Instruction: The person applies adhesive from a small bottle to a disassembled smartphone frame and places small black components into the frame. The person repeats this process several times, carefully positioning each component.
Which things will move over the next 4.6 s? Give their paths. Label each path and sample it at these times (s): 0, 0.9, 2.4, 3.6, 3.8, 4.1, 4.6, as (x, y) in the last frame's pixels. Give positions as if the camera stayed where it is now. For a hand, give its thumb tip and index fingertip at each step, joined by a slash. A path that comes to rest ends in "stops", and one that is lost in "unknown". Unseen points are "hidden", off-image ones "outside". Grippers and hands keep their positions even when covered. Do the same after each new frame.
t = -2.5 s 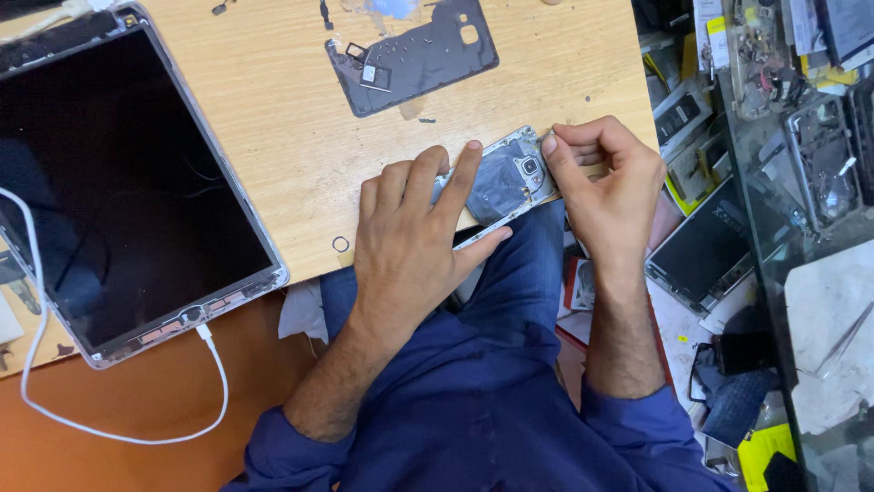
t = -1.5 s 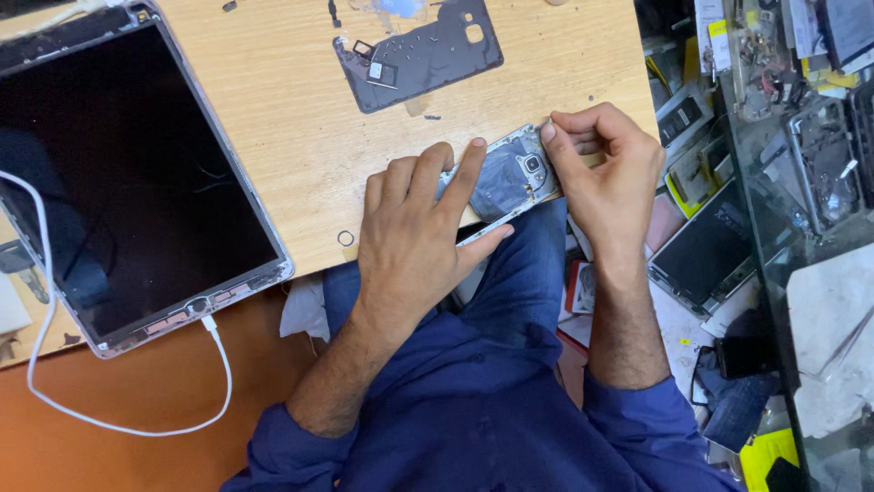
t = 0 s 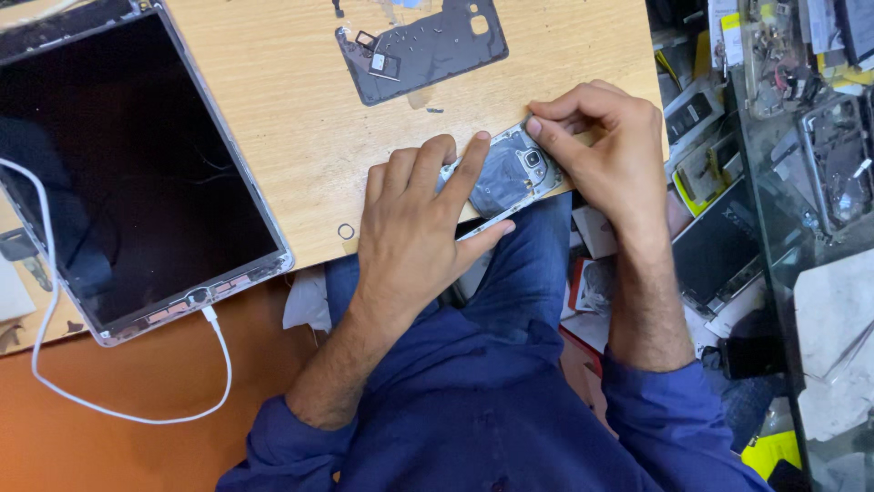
silver smartphone frame: (489, 182) (487, 173) (486, 157) (491, 169) stops
small dark razor blade: (529, 119) (540, 110) (551, 109) (543, 108) stops
left hand: (506, 233)/(482, 137) (502, 231)/(477, 133) (503, 211)/(472, 109) (508, 220)/(481, 117) stops
right hand: (536, 119)/(542, 103) (545, 107)/(555, 104) (550, 98)/(554, 95) (547, 99)/(551, 98) (540, 101)/(548, 97) stops

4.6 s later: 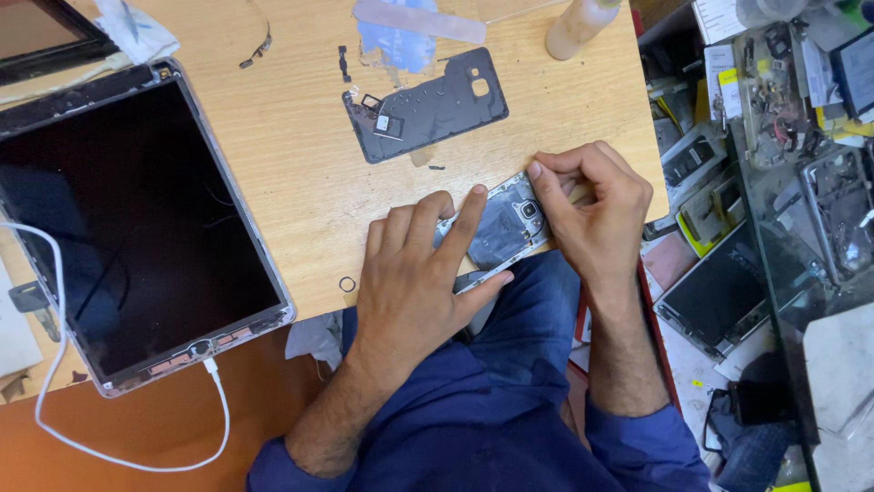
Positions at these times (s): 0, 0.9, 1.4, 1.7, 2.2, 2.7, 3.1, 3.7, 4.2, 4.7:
silver smartphone frame: (489, 232) (482, 241) (475, 230) (474, 220) stops
small dark razor blade: (533, 163) (574, 134) stops
small squeeze bottle with green nozzle: (580, 25) (580, 25) (652, 59) (639, 215) (612, 214) (604, 213) (618, 216) (621, 218) (674, 225) (591, 11)
left hand: (504, 282)/(478, 189) (497, 299)/(455, 190) (462, 289)/(408, 181) (462, 282)/(412, 175) (465, 282)/(420, 178) (469, 281)/(422, 175) (469, 282)/(427, 176) (469, 279)/(425, 177) (469, 280)/(428, 182) (471, 281)/(435, 191)
right hand: (529, 164)/(540, 157) (599, 115)/(614, 90) (617, 88)/(661, 37) (608, 225)/(650, 187) (594, 225)/(623, 186) (590, 222)/(616, 180) (601, 226)/(632, 186) (604, 223)/(634, 188) (671, 226)/(693, 192) (580, 28)/outside

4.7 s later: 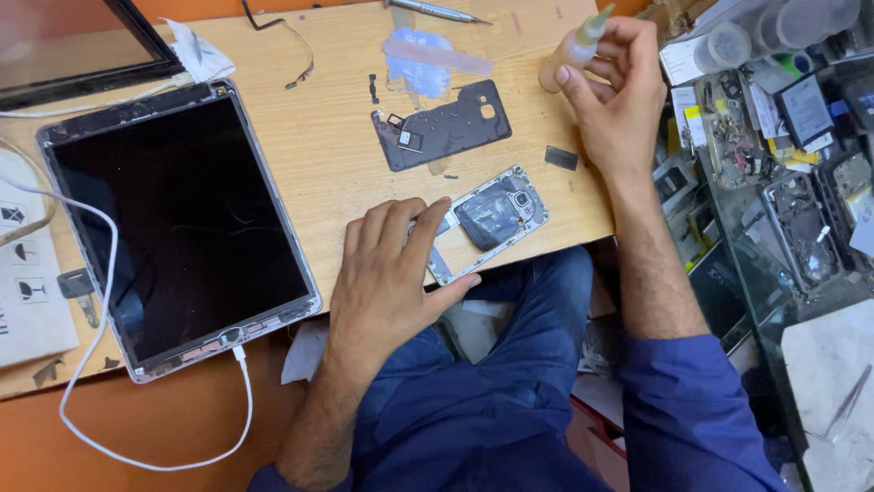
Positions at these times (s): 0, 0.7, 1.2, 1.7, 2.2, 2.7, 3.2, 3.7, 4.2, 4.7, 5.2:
small dark razor blade: (561, 159) (558, 157) (551, 215) (546, 194) (537, 180) (540, 175) (541, 180) (533, 181) (540, 181) (530, 169) (526, 165)
small squeeze bottle with green nozzle: (574, 55) (542, 73) stops
right hand: (561, 71)/(600, 38) (562, 160)/(578, 150) (555, 217)/(563, 201) (550, 192)/(559, 184) (539, 180)/(546, 165) (544, 180)/(549, 170) (544, 182)/(551, 173) (536, 181)/(540, 171) (541, 176)/(549, 169) (532, 167)/(539, 157) (528, 167)/(535, 159)

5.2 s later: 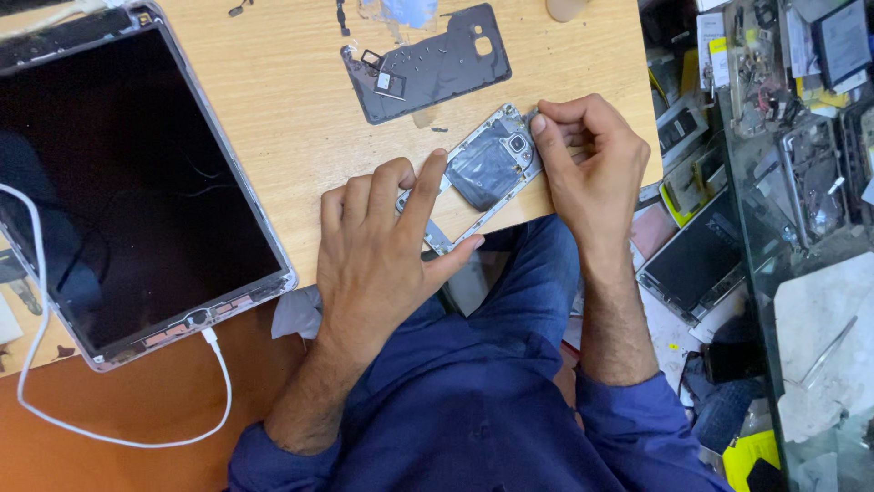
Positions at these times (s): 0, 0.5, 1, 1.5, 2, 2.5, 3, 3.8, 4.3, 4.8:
small dark razor blade: (534, 118) (525, 116) (519, 105) (511, 108) (505, 116) (528, 118) (527, 119) (521, 111) (517, 115) (513, 112)
right hand: (538, 122)/(546, 112) (531, 116)/(538, 103) (523, 106)/(529, 93) (515, 112)/(520, 95) (513, 121)/(521, 98) (537, 110)/(549, 87) (530, 116)/(541, 113) (528, 111)/(539, 103) (527, 117)/(535, 103) (518, 118)/(528, 106)

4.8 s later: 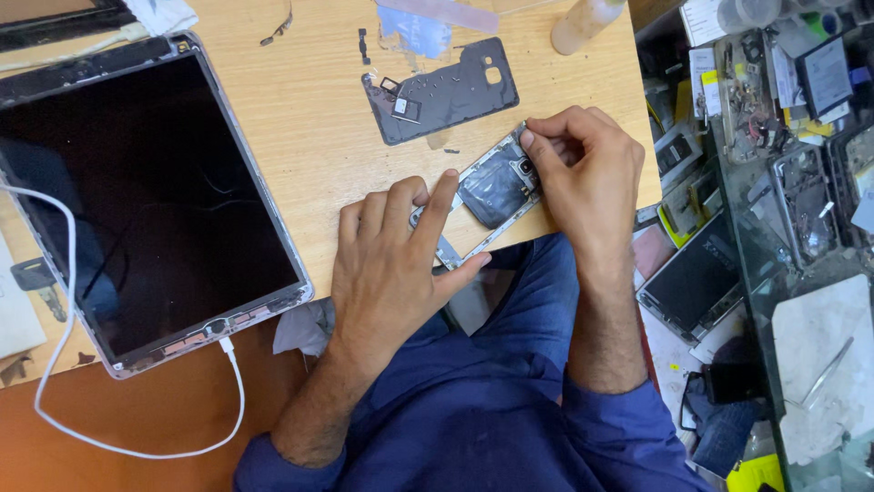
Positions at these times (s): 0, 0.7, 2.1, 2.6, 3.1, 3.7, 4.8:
silver smartphone frame: (482, 197) (478, 197) (476, 195) (470, 191) (470, 185) (478, 179) (460, 197)
small dark razor blade: (523, 133) (496, 153) (449, 188) (439, 194) (441, 192) (430, 202) (419, 209)
left hand: (483, 262)/(450, 172) (481, 262)/(436, 175) (473, 263)/(424, 163) (472, 259)/(420, 162) (466, 282)/(429, 230) (438, 257)/(433, 239) (434, 260)/(423, 251)
right hand: (528, 138)/(537, 127) (503, 159)/(512, 146) (459, 187)/(467, 171) (447, 195)/(455, 180) (446, 195)/(454, 180) (436, 202)/(440, 187) (441, 214)/(424, 199)

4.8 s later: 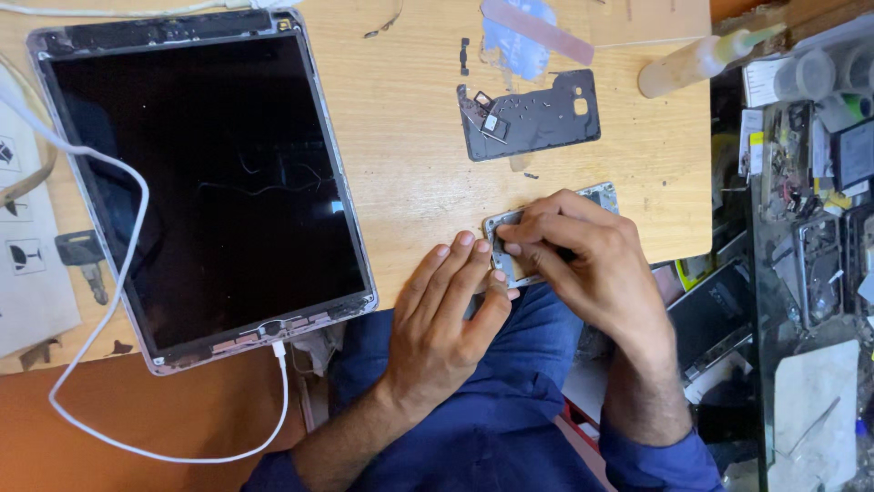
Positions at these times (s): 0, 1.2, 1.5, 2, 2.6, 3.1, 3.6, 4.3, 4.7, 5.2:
small dark razor blade: (501, 238) (496, 241) (502, 231) (500, 229) (498, 238) (496, 255) (497, 259) (500, 249) (496, 260) (493, 270)
left hand: (508, 291)/(497, 281) (511, 298)/(474, 214) (515, 291)/(484, 200) stops
right hand: (523, 246)/(510, 229) (514, 248)/(509, 229) (514, 240)/(509, 220) (513, 238)/(510, 219) (514, 244)/(510, 228) (515, 257)/(505, 244) (515, 262)/(505, 246) (516, 252)/(516, 236) (512, 256)/(509, 244) (511, 277)/(500, 262)

